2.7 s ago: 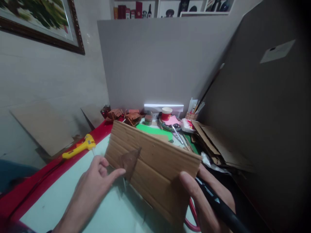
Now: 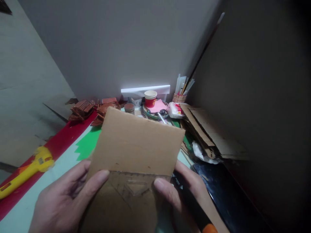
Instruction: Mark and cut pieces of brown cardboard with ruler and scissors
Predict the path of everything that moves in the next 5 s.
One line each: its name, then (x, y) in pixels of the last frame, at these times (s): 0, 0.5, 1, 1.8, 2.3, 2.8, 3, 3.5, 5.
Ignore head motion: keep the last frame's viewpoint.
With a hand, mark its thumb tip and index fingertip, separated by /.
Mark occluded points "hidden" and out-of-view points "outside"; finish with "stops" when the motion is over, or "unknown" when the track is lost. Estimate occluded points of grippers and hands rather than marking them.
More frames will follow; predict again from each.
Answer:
corrugated brown cardboard sheet: (134, 172) (133, 177) (135, 180) (134, 183) (130, 185) (122, 190) (110, 185) (103, 182) (89, 193)
clear plastic triangle ruler: (132, 185) (130, 187) (132, 190) (130, 190) (130, 189) (123, 177) (115, 170) (110, 160) (107, 162)
black marker with orange end: (192, 204) (195, 210) (192, 206) (194, 213) (193, 216) (186, 182) (170, 192) (147, 190) hidden
right hand: (155, 180)/(148, 156) (154, 181)/(148, 157) (154, 184)/(152, 155) (154, 183)/(145, 156) (153, 181)/(146, 155) (166, 163)/(167, 158) (169, 176)/(161, 175) (165, 182)/(150, 177) (125, 168)/(126, 161)

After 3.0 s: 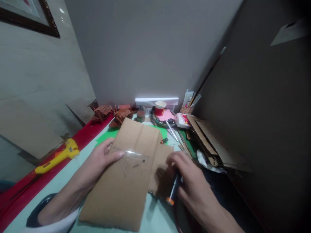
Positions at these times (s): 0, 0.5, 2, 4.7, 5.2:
corrugated brown cardboard sheet: (127, 172) (120, 170) (112, 174) (115, 167) (117, 156)
clear plastic triangle ruler: (130, 162) (125, 155) (123, 156) hidden hidden
black marker with orange end: (174, 186) (153, 186) hidden hidden (167, 161)
red-handled scissors: (182, 215) (182, 215) (182, 215) (176, 192) (177, 196)
left hand: (126, 149)/(126, 139) (121, 142)/(121, 140) (119, 145)/(120, 138) (128, 195)/(121, 171) (121, 168)/(117, 153)
right hand: (175, 173)/(168, 170) (170, 181)/(157, 176) (137, 162)/(138, 157) (191, 219)/(183, 200) unknown

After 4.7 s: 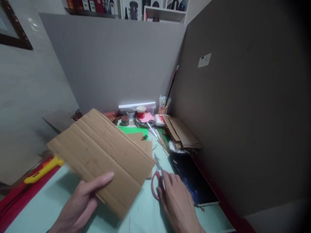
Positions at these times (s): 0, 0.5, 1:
corrugated brown cardboard sheet: (104, 159) (106, 151) (93, 150)
red-handled scissors: (158, 177) (155, 175) (151, 171)
left hand: (115, 174)/(110, 163) (109, 158)/(106, 151) (96, 153)/(92, 146)

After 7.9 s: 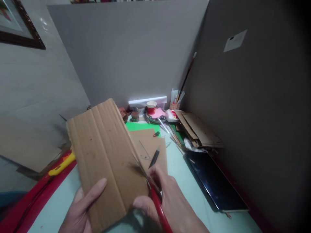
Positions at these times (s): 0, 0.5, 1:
red-handled scissors: (152, 189) (159, 191) (163, 199)
right hand: (131, 202)/(148, 186) (137, 224)/(152, 191) (142, 227)/(158, 200)

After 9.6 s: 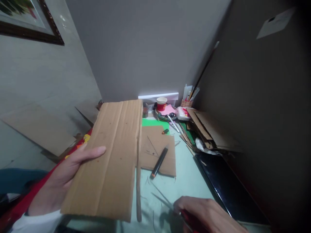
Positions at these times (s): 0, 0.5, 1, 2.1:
corrugated brown cardboard sheet: (112, 159) (129, 168) (131, 163) hidden
red-handled scissors: hidden (180, 202) (179, 196) (170, 174)
left hand: (112, 151)/(112, 146) (125, 149)/(129, 146) (126, 144)/(131, 142) unknown

